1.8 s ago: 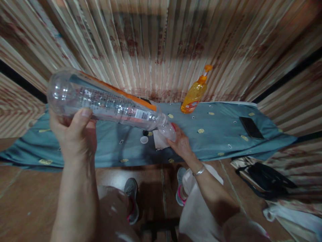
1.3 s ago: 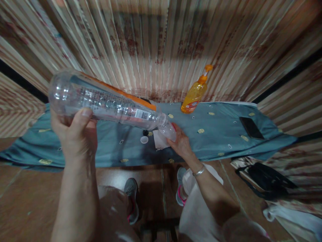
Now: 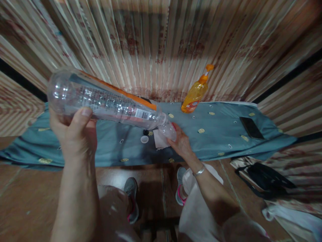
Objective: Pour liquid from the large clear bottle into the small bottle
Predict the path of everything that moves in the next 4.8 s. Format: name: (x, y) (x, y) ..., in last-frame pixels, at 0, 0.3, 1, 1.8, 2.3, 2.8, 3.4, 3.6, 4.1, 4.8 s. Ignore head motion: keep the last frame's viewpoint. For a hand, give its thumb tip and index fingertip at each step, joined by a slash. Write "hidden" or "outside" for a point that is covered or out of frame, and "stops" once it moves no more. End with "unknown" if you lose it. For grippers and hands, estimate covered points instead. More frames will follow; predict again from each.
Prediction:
left hand: (94, 112)/(59, 83) (94, 113)/(65, 89) (93, 114)/(64, 86) (94, 113)/(62, 86) (93, 113)/(52, 81) (93, 114)/(65, 85) (94, 114)/(62, 86) (93, 113)/(60, 84) (93, 114)/(64, 90) (94, 114)/(58, 86)

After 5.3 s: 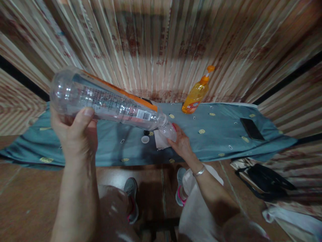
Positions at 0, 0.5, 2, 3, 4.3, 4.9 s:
left hand: (95, 113)/(62, 86) (95, 113)/(57, 82) (94, 114)/(70, 92) (95, 113)/(68, 92) (94, 114)/(74, 96) (94, 114)/(74, 98)

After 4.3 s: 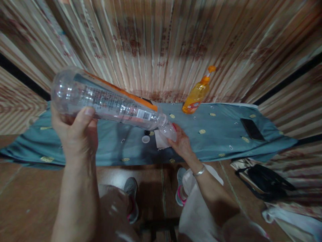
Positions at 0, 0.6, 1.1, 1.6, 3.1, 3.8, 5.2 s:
left hand: (94, 113)/(75, 95) (95, 114)/(75, 98) (96, 113)/(61, 84) (96, 113)/(67, 88) (95, 114)/(74, 97) (97, 116)/(73, 97) (95, 119)/(67, 87)

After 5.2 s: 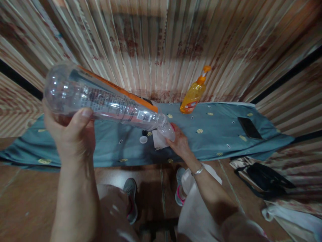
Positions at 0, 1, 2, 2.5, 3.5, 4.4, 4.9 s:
large clear bottle with orange and silver label: (102, 100) (101, 98) (100, 96) (100, 96) (102, 97) (105, 92) (106, 90)
left hand: (90, 121)/(63, 90) (91, 124)/(55, 82) (90, 121)/(56, 84) (94, 121)/(64, 93) (96, 120)/(65, 86) (99, 117)/(71, 80) (101, 117)/(71, 80)

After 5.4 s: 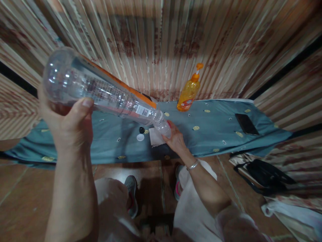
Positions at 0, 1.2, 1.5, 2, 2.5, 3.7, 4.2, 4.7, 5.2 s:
large clear bottle with orange and silver label: (99, 89) (101, 87) (101, 87) (101, 87) (101, 86) (102, 82) (103, 80) (105, 77) (108, 74)
left hand: (95, 111)/(69, 83) (95, 107)/(71, 80) (96, 105)/(72, 80) (96, 105)/(69, 83) (96, 108)/(69, 80) (96, 104)/(70, 65) (98, 102)/(70, 71) (98, 107)/(66, 54) (102, 105)/(68, 48)

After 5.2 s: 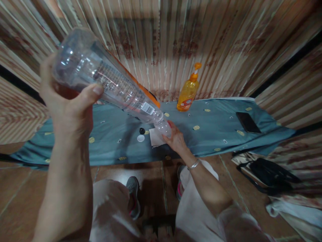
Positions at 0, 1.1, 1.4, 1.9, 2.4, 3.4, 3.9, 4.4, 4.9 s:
large clear bottle with orange and silver label: (106, 77) (115, 71) (117, 70) (122, 67) (104, 97) (130, 124) (122, 119) (119, 116) (125, 116)
small clear bottle with pink label: (164, 128) (164, 128) (164, 128) (165, 128) (164, 126) (168, 123) (174, 121) (179, 120) (184, 118)
left hand: (101, 107)/(68, 53) (111, 86)/(71, 42) (112, 87)/(83, 37) (120, 77)/(90, 30) (95, 107)/(74, 89) (116, 135)/(113, 128) (109, 134)/(115, 132) (122, 134)/(118, 131) (127, 134)/(118, 131)
right hand: (162, 134)/(166, 121) (163, 134)/(166, 121) (163, 134)/(166, 121) (162, 134)/(167, 121) (163, 134)/(167, 121) (164, 132)/(171, 120) (167, 130)/(175, 120) unknown

